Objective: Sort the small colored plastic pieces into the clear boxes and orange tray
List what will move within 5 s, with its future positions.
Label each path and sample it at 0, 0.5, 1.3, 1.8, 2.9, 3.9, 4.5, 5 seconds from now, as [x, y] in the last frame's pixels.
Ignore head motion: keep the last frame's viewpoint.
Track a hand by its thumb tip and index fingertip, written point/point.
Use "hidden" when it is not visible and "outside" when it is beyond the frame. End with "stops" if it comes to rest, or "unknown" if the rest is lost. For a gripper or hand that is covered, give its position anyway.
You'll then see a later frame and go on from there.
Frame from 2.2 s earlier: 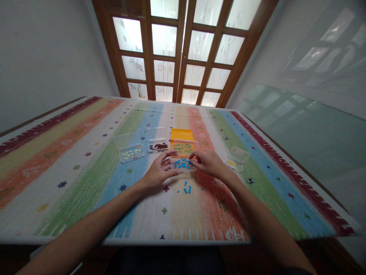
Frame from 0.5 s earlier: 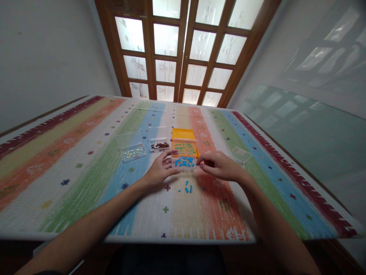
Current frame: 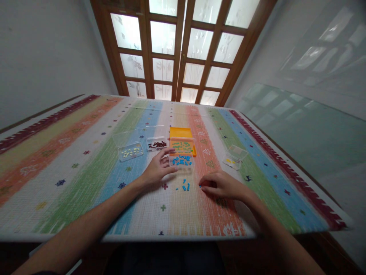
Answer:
right hand: [204, 188]/[200, 189] [194, 185]/[193, 187] [192, 182]/[192, 183] [189, 182]/[191, 184] [188, 183]/[193, 183] [191, 182]/[193, 183] [191, 181]/[191, 182] [190, 182]/[190, 183]

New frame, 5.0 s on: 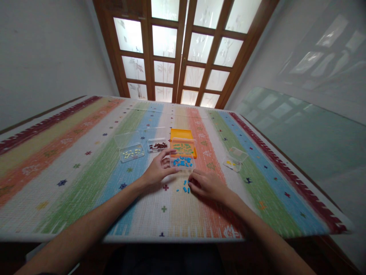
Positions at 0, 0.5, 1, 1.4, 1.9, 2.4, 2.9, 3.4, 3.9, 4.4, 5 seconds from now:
right hand: [190, 183]/[190, 184] [194, 176]/[192, 175] [177, 162]/[176, 159] [175, 161]/[174, 159] [182, 159]/[181, 161] [189, 183]/[184, 184] [189, 184]/[185, 184] [188, 181]/[186, 182] [189, 185]/[184, 185] [188, 184]/[185, 185] [191, 182]/[188, 179]

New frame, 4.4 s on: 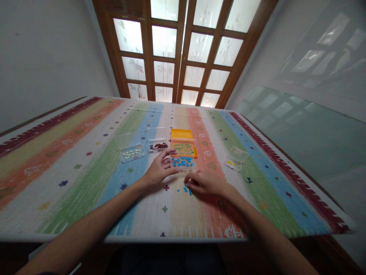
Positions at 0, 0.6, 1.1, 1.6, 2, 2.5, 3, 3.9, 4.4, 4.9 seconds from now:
right hand: [189, 185]/[185, 185] [192, 182]/[189, 179] [182, 162]/[180, 160] [181, 162]/[177, 159] [186, 166]/[183, 166] [190, 194]/[192, 195] [186, 192]/[190, 192] [192, 185]/[191, 186] [196, 189]/[191, 187] [192, 188]/[192, 189]

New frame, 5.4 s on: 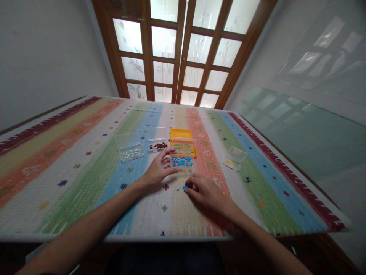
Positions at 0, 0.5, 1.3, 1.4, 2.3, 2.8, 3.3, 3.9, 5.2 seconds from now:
right hand: [187, 190]/[186, 189] [184, 190]/[184, 190] [187, 190]/[185, 190] [187, 190]/[185, 190] [191, 191]/[186, 190] [190, 191]/[184, 191] [188, 190]/[187, 193] [185, 163]/[185, 165] [183, 160]/[180, 160]

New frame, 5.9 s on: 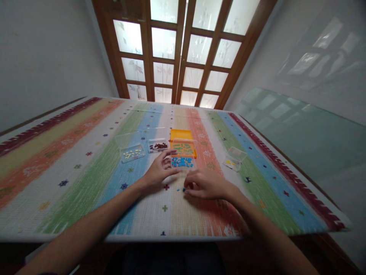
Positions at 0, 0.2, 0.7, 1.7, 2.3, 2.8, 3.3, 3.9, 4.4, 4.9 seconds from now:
clear plastic box of blue pieces: [182, 162] [182, 162] [182, 162] [182, 162] [182, 162] [182, 162] [182, 162] [184, 162] [185, 160] [190, 157]
left hand: [181, 171]/[177, 153] [181, 171]/[177, 154] [181, 172]/[177, 154] [181, 171]/[177, 154] [181, 171]/[176, 153] [181, 172]/[178, 154] [182, 174]/[179, 155] [182, 172]/[177, 156] [180, 169]/[167, 155] [185, 167]/[178, 145]
right hand: [188, 191]/[188, 192] [186, 193]/[185, 193] [190, 167]/[189, 167] [187, 184]/[184, 184] [182, 191]/[182, 194] [185, 161]/[182, 162] [183, 160]/[181, 162] [202, 148]/[200, 152] [196, 172]/[195, 144] [196, 169]/[195, 146]

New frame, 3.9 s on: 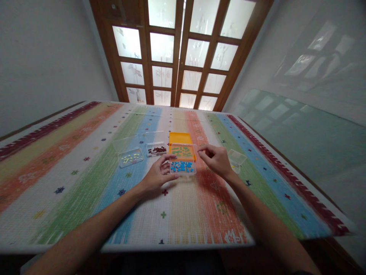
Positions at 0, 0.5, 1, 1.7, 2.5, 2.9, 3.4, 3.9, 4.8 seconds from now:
clear plastic box of blue pieces: [182, 167] [183, 164] [188, 161] [187, 163] [188, 165] [189, 166] [190, 166] [201, 153] [208, 155]
left hand: [180, 177]/[175, 160] [178, 174]/[165, 159] [183, 172]/[176, 149] [182, 174]/[173, 153] [182, 176]/[176, 153] [184, 178]/[178, 153] [184, 176]/[177, 152] [181, 172]/[179, 156] [181, 174]/[183, 167]
right hand: [200, 152]/[198, 155] [194, 176]/[193, 148] [195, 173]/[194, 150] [194, 177]/[193, 152] [194, 178]/[196, 151] [195, 179]/[200, 146] [195, 178]/[201, 147] [203, 163]/[214, 142] [212, 161]/[221, 143]

